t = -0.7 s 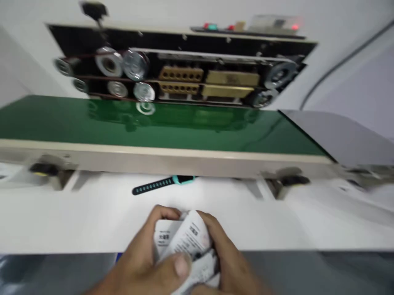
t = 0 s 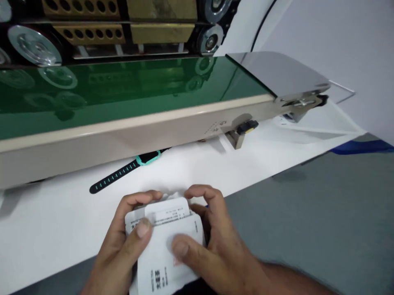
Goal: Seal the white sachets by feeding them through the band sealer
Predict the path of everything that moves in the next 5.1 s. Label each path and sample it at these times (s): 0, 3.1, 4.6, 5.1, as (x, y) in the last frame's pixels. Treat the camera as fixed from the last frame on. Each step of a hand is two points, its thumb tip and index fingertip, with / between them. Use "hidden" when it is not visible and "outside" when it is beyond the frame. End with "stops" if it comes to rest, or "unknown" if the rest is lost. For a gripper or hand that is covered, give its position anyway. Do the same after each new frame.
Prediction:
stack of white sachets: (165, 242) (156, 213) hidden hidden
white sachet: (171, 254) (183, 20) stops
white sachet: hidden (148, 192) (306, 69) (253, 35)
left hand: (148, 208)/(150, 199) (166, 224)/(166, 188) unknown
right hand: (177, 238)/(189, 196) (162, 199)/(157, 166) (315, 48)/(325, 49) (259, 21)/(261, 17)

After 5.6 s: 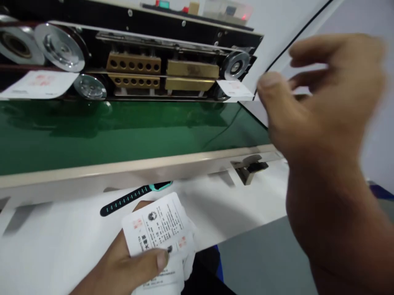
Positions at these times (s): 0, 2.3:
white sachet: (155, 225) (226, 91)
left hand: (168, 246)/(167, 210) (164, 244)/(161, 215)
right hand: (262, 84)/(282, 54) (178, 222)/(181, 177)

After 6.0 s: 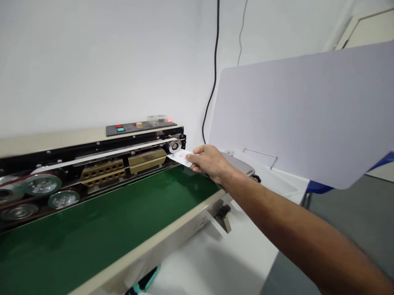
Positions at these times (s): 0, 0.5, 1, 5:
white sachet: (182, 157) (187, 152) (156, 184) hidden
white sachet: hidden hidden outside (159, 174)
right hand: (188, 156)/(190, 156) (190, 149)/(190, 151) outside/(165, 240) outside/(141, 292)

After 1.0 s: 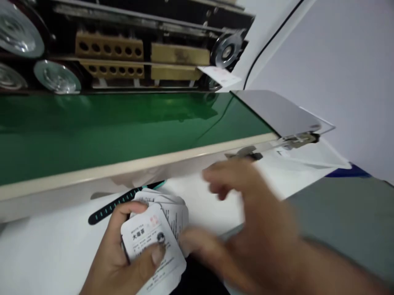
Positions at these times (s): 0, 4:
stack of white sachets: (157, 238) (151, 253)
white sachet: (151, 244) (214, 76)
left hand: (167, 233)/(140, 211) (154, 228)/(139, 218)
right hand: (191, 210)/(209, 163) (166, 244)/(163, 198)

